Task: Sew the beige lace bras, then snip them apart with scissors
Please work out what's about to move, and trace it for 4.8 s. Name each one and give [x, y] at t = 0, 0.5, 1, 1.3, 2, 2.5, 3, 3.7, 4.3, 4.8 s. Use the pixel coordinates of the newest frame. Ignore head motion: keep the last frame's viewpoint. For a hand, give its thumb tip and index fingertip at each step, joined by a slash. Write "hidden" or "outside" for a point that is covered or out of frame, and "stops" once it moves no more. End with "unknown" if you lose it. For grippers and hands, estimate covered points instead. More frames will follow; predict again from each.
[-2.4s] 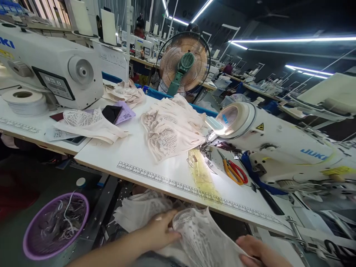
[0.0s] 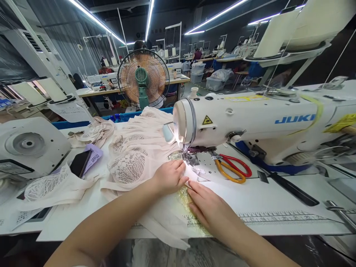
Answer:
beige lace bra: [151, 182] [152, 181] [152, 179] [151, 178] [151, 180] [150, 181] [150, 178] [148, 179] [156, 188] [154, 189]
left hand: [188, 178]/[186, 166] [189, 175]/[186, 165] [185, 176]/[186, 170] [181, 170]/[183, 165] [171, 175]/[183, 176] [170, 173]/[182, 173] [169, 164]/[178, 164] [128, 178]/[137, 168] [159, 160]/[162, 159] [175, 148]/[173, 148]
right hand: [192, 202]/[185, 192] [190, 202]/[185, 190] [190, 202]/[184, 188] [185, 197]/[181, 184] [204, 201]/[198, 193] [203, 202]/[198, 194] [186, 227]/[179, 211] [204, 220]/[196, 229] [194, 186]/[190, 188] [171, 195]/[169, 181]

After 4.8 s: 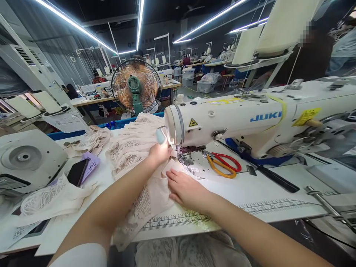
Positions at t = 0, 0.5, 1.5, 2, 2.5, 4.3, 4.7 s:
beige lace bra: [153, 191] [153, 194] [155, 187] [155, 175] [153, 169] [130, 180] [130, 180]
beige lace bra: hidden hidden hidden hidden hidden outside [178, 243]
left hand: [171, 151]/[169, 150] [177, 176]/[178, 167] [178, 170]/[178, 163] [177, 184]/[182, 176] [172, 172]/[179, 169] outside/[170, 237] [145, 240]/[152, 229]
right hand: [169, 196]/[166, 182] [183, 195]/[176, 182] [186, 191]/[183, 177] [185, 187]/[180, 174] [185, 188]/[179, 174] unknown

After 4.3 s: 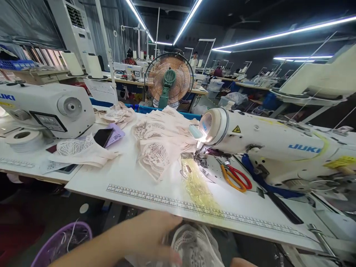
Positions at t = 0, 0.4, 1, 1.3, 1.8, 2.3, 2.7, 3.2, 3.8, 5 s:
beige lace bra: [194, 246] [188, 218] [160, 164] [157, 165] [160, 163] [158, 161] [159, 158] stops
left hand: [176, 245]/[179, 213] [168, 204]/[169, 201] [159, 148]/[162, 148] [196, 177]/[197, 173] [197, 170]/[194, 161] [197, 168]/[194, 160] [195, 164]/[193, 162] [183, 169]/[192, 169] [189, 170]/[193, 171] [187, 163]/[190, 164]

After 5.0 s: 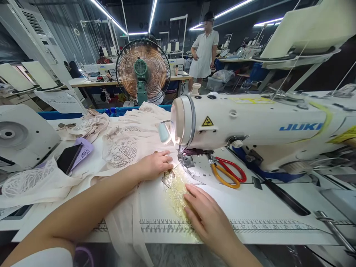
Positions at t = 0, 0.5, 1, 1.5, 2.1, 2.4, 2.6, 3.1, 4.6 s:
beige lace bra: [136, 169] [131, 175] [126, 182] [141, 199] [144, 192] [137, 200] [138, 208] [145, 199] [146, 187]
left hand: [167, 168]/[172, 167] [160, 162]/[166, 160] [104, 173]/[113, 164] [119, 169]/[119, 172] [172, 148]/[166, 151] [173, 166]/[174, 166] [174, 185]/[178, 174] [176, 177]/[177, 168] [177, 173]/[178, 164]
right hand: [188, 207]/[183, 198] [138, 253]/[139, 222] [139, 248]/[138, 252] [215, 193]/[205, 193] [157, 217]/[151, 203] [161, 218]/[150, 208] [165, 224]/[154, 209] [185, 207]/[181, 188] [185, 204]/[182, 185]

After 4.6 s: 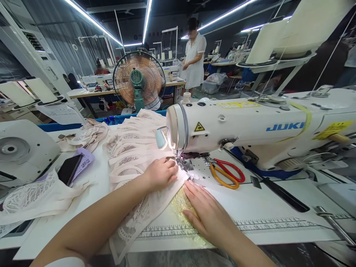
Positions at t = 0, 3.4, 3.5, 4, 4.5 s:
beige lace bra: [147, 194] [103, 185] [103, 185] hidden hidden
beige lace bra: hidden [138, 237] [135, 208] [135, 190] [140, 174]
left hand: [177, 178]/[178, 169] [81, 228]/[101, 212] [90, 206]/[102, 198] [145, 181]/[152, 179] [172, 164]/[174, 158]
right hand: [187, 209]/[182, 190] [196, 217]/[190, 211] [187, 195]/[181, 196] [180, 188]/[179, 192] [180, 195]/[174, 189]

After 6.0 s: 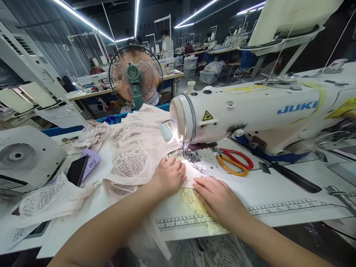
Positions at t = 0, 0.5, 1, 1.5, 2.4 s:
left hand: [185, 176]/[183, 167] [187, 169]/[183, 159] [186, 169]/[184, 159] [183, 165]/[183, 165] [175, 174]/[186, 172]
right hand: [201, 190]/[193, 188] [202, 194]/[194, 186] [201, 195]/[193, 188] [194, 191]/[186, 182] [205, 183]/[197, 183]

